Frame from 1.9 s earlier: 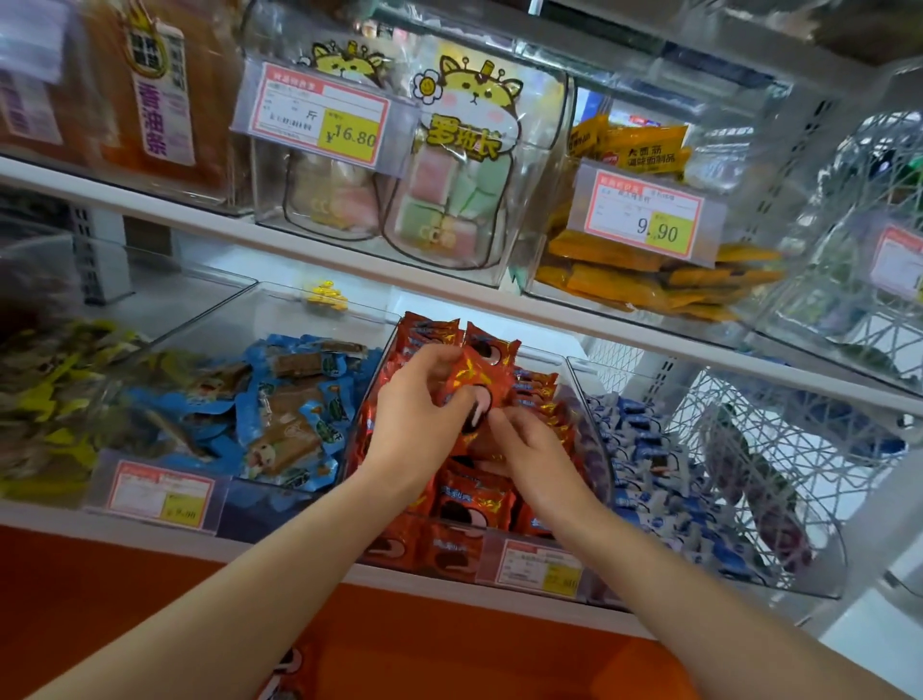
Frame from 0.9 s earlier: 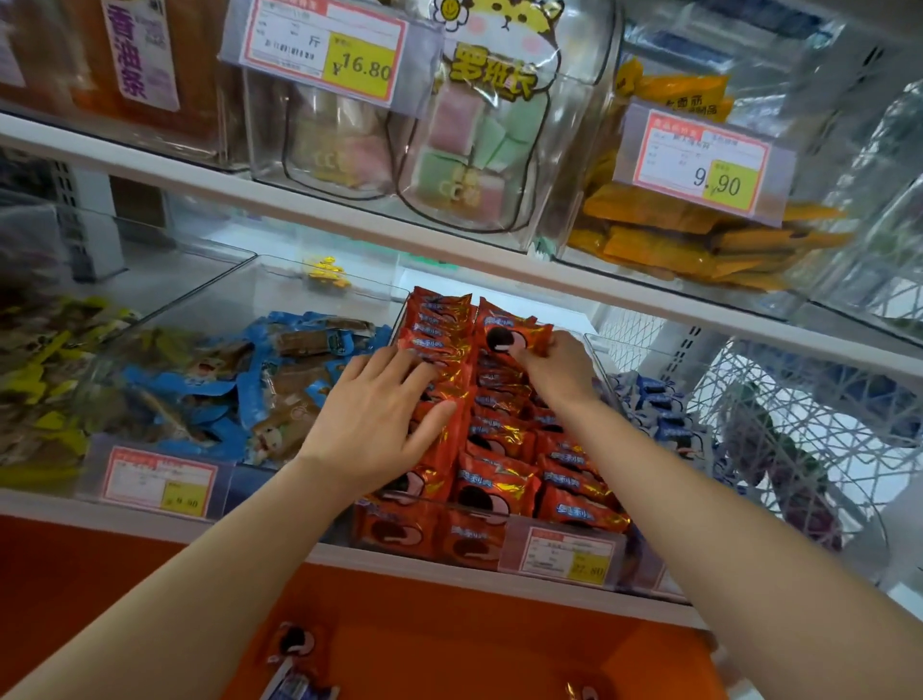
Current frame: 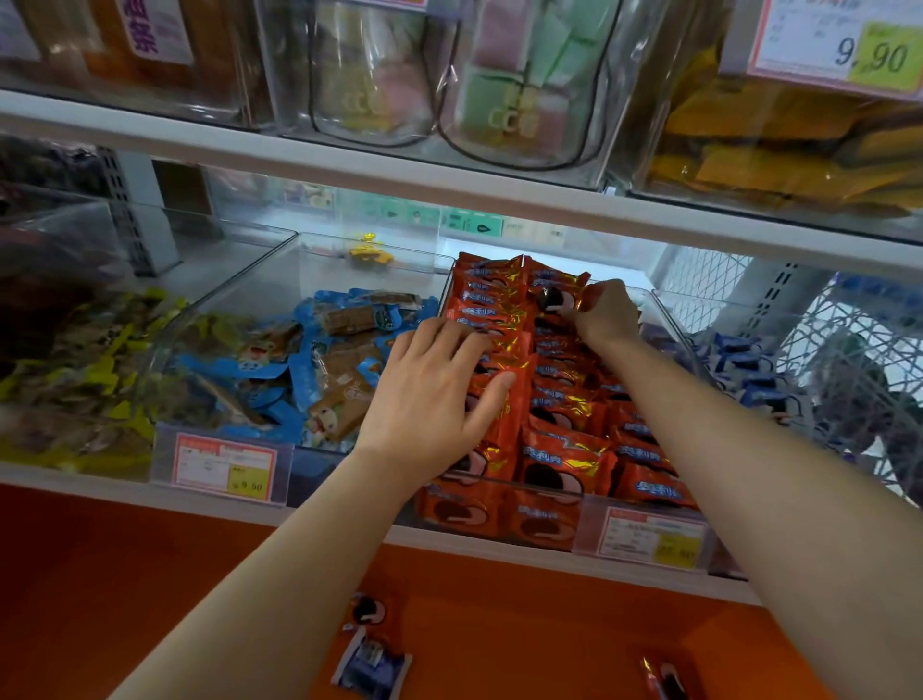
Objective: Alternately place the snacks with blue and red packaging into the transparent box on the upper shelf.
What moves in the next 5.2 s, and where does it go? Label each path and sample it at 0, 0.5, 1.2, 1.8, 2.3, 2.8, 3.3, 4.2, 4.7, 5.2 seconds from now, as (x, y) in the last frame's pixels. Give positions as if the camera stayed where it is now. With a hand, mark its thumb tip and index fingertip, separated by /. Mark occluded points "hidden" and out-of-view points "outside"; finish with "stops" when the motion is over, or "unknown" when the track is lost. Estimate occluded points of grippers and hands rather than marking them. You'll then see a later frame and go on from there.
blue and white Oreo snack packet: (371, 667) (371, 667) (371, 667) (375, 663) (378, 660) (422, 685) (480, 674) outside (549, 639) (411, 493)
red Oreo snack packet: hidden hidden outside outside outside outside (572, 679) outside outside (630, 388)
left hand: (505, 365)/(481, 351) (506, 368)/(482, 355) (476, 479)/(499, 413) (412, 695)/(425, 646) outside/(415, 642) (397, 697)/(420, 639) (487, 686)/(482, 661) outside/(600, 667) outside/(569, 604) (431, 502)/(379, 465)
right hand: (562, 292)/(596, 295) (568, 302)/(565, 285) (598, 543)/(588, 461) outside/(579, 657) outside/(592, 693) outside outside/(578, 662) outside/(600, 633) outside/(689, 682) (610, 388)/(655, 363)

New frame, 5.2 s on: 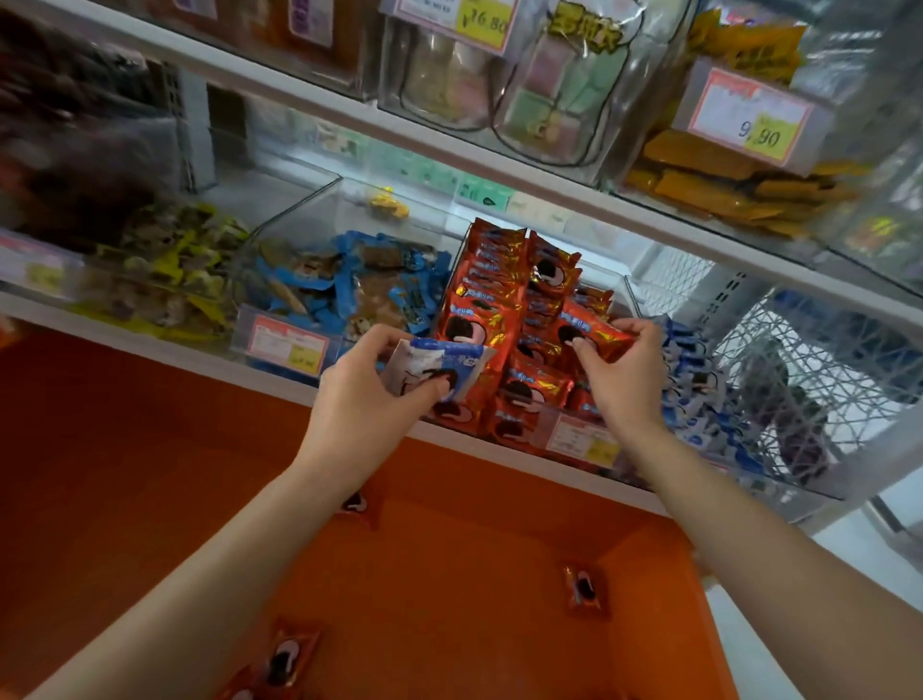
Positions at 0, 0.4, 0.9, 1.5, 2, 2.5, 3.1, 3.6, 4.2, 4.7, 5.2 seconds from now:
blue and white Oreo snack packet: (436, 369) (439, 325) (451, 336) (472, 351) (574, 473) (744, 436) (727, 393) (701, 391) stops
red Oreo snack packet: (591, 333) (572, 278) (555, 278) stops
left hand: (450, 374)/(418, 347) (450, 332)/(426, 306) (462, 343)/(442, 317) (481, 348)/(453, 320) (606, 466)/(579, 384) (721, 397)/(712, 376) (666, 419)/(640, 407) (661, 416)/(643, 402) (662, 418)/(644, 404) (587, 481)/(656, 445) (506, 615)/(528, 585)
right hand: (578, 333)/(613, 320) (566, 274)/(602, 270) (556, 272)/(596, 256) (561, 292)/(560, 279) (583, 444)/(575, 426) (765, 434)/(755, 413) (743, 391)/(758, 407) (720, 392)/(727, 396) (744, 428)/(737, 410) (737, 549)/(729, 517) outside/(596, 638)

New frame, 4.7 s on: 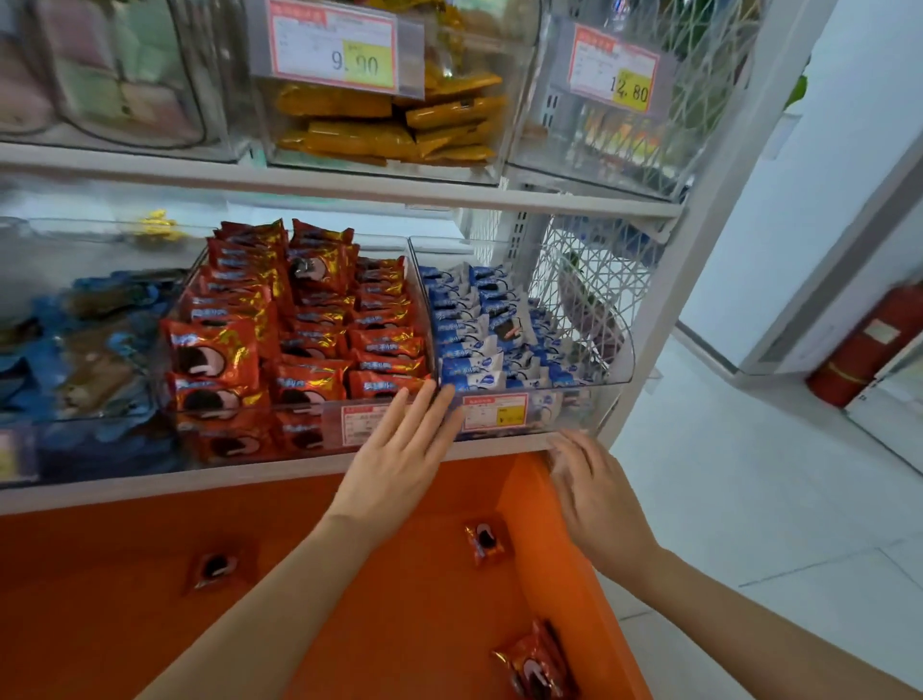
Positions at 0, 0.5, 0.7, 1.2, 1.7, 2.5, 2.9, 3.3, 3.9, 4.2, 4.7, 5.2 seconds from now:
red Oreo snack packet: (534, 668) (534, 668) (534, 668) (518, 676) (444, 603) (483, 568) (484, 553) (472, 528) (391, 339) (333, 278) (320, 273) (319, 258)
red Oreo snack packet: hidden hidden hidden hidden (440, 593) (454, 600) (442, 590) (420, 527) (275, 349) (198, 296) (188, 295) (266, 290)
red Oreo snack packet: hidden hidden hidden hidden (449, 636) (497, 612) stops
left hand: (402, 459)/(449, 399) (393, 612)/(412, 571) (378, 629)/(403, 600) (359, 680)/(382, 635) (376, 676)/(387, 631) (454, 611)/(426, 586) (443, 590)/(425, 580) (428, 540)/(414, 528) (282, 372)/(253, 344) (198, 311)/(164, 294) (171, 293)/(165, 297) (242, 290)/(222, 272)
right hand: (551, 464)/(544, 435) (500, 644)/(490, 588) (528, 677)/(510, 616) (528, 663)/(515, 644) (446, 622)/(457, 603) (486, 562)/(497, 553) (484, 548)/(495, 549) (459, 531)/(471, 508) (391, 343)/(406, 318) (336, 273)/(352, 263) (324, 263)/(353, 246) (284, 289)/(287, 276)

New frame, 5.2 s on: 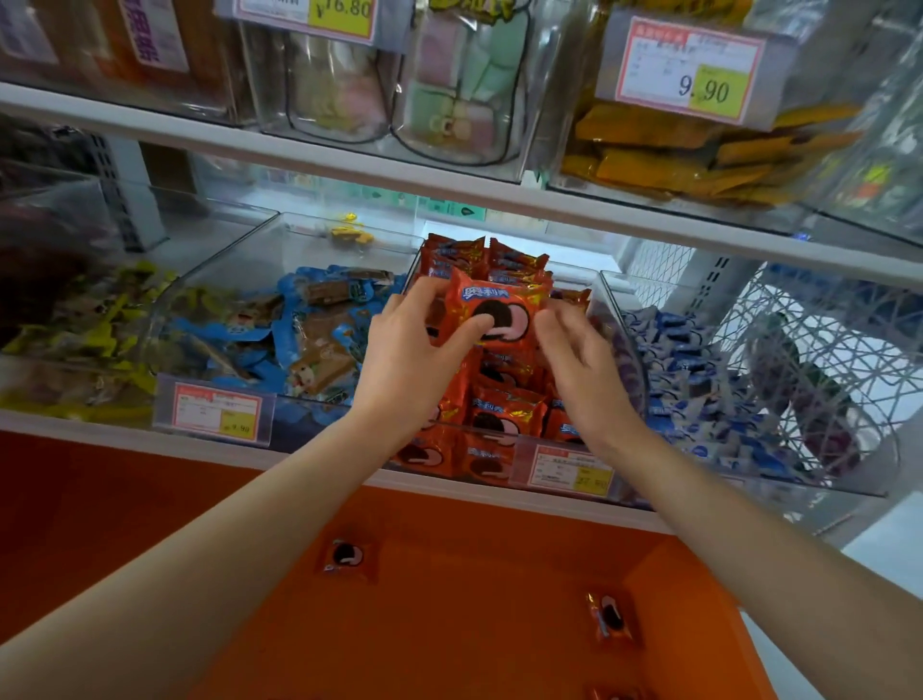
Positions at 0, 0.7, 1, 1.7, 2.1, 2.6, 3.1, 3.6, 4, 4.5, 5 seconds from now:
red Oreo snack packet: (498, 312) (519, 309) (521, 312) (523, 312) (523, 312) (523, 312) (523, 312) (523, 312) (523, 312) (523, 312) hidden
red Oreo snack packet: outside outside outside outside outside outside outside (475, 606) (559, 481) (540, 327) (527, 324)
red Oreo snack packet: outside outside outside outside outside outside outside (389, 590) (434, 479) (435, 408) (447, 380)
left hand: (487, 309)/(462, 287) (476, 366)/(468, 316) (474, 369)/(465, 321) (368, 569)/(384, 544) (321, 681)/(351, 636) outside/(339, 691) outside/(324, 670) (394, 602)/(406, 574) (430, 504)/(443, 449) (436, 417)/(441, 363) (455, 390)/(443, 340)
right hand: (530, 316)/(515, 300) (523, 307)/(534, 321) (527, 314)/(549, 287) (453, 580)/(443, 560) outside/(363, 688) outside outside (476, 617)/(485, 579) (560, 496)/(571, 451) (536, 322)/(561, 305) (532, 320)/(557, 296)

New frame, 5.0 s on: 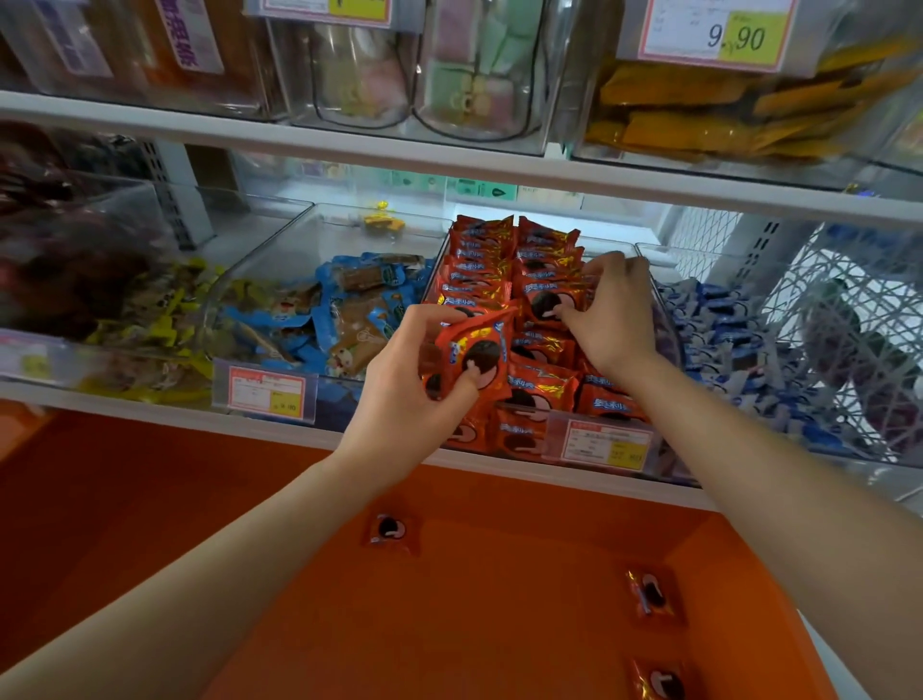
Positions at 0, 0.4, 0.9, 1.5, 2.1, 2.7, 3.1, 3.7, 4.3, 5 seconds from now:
red Oreo snack packet: (475, 357) (500, 346) (570, 369) (578, 303) (547, 322) (556, 322) stops
red Oreo snack packet: (650, 592) (650, 592) (650, 592) (650, 592) (650, 592) (650, 592) (650, 592) (550, 581) (498, 571) (503, 605)
red Oreo snack packet: (391, 530) (391, 530) (391, 530) (391, 530) (391, 530) (391, 530) (391, 530) (391, 530) (393, 530) (404, 599)
left hand: (483, 366)/(469, 317) (510, 361)/(475, 320) (505, 341)/(512, 358) (501, 347)/(500, 296) (491, 356)/(500, 305) (478, 532)/(494, 499) (460, 595)/(478, 554) (454, 650)/(473, 607) (407, 558)/(404, 521) (384, 602)/(391, 578)
right hand: (561, 297)/(587, 271) (545, 309)/(527, 298) (569, 379)/(573, 341) (581, 297)/(593, 277) (565, 322)/(559, 306) (563, 544)/(536, 513) (598, 603)/(599, 549) (552, 608)/(550, 571) (495, 582)/(497, 547) (491, 623)/(511, 594)

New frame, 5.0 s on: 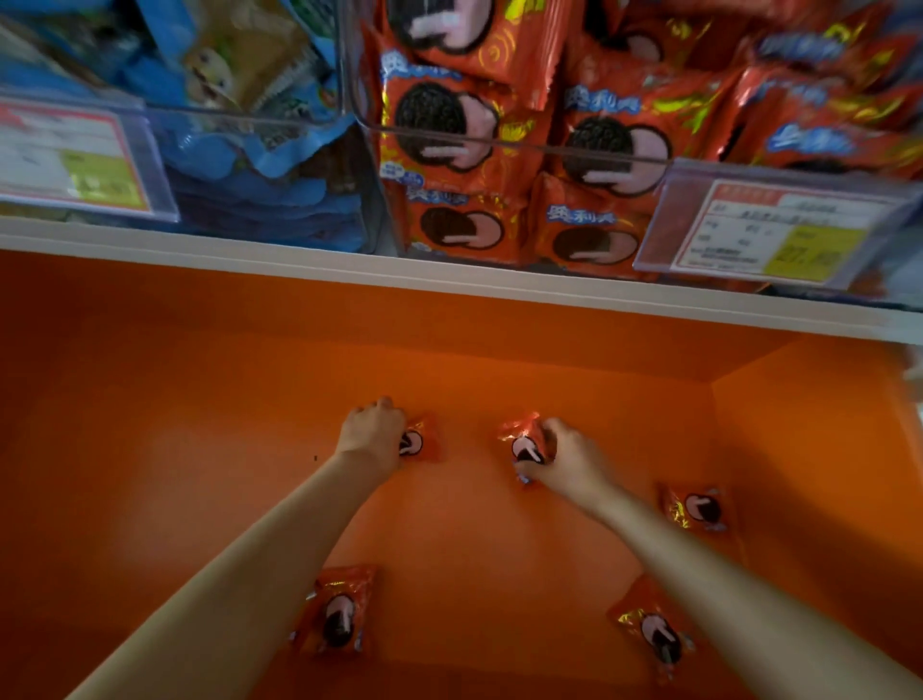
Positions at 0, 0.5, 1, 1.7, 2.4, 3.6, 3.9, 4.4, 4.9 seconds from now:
red Oreo snack packet: (526, 446) (596, 445) outside outside hidden hidden hidden hidden hidden
red Oreo snack packet: (411, 440) (469, 394) (525, 320) (524, 265) (592, 190) (646, 35) (653, 33) (636, 28) (636, 28)
left hand: (389, 444)/(394, 418) (492, 416)/(466, 370) (539, 352)/(505, 283) (548, 286)/(549, 177) (590, 220)/(571, 92) (572, 247)/(574, 86) (566, 260)/(563, 107) (490, 508)/(523, 437) (500, 539)/(521, 484)
right hand: (513, 462)/(534, 431) (554, 455)/(580, 399) (885, 277)/outside outside outside outside (705, 106)/(703, 19) (686, 445)/(676, 395) (695, 517)/(679, 461)

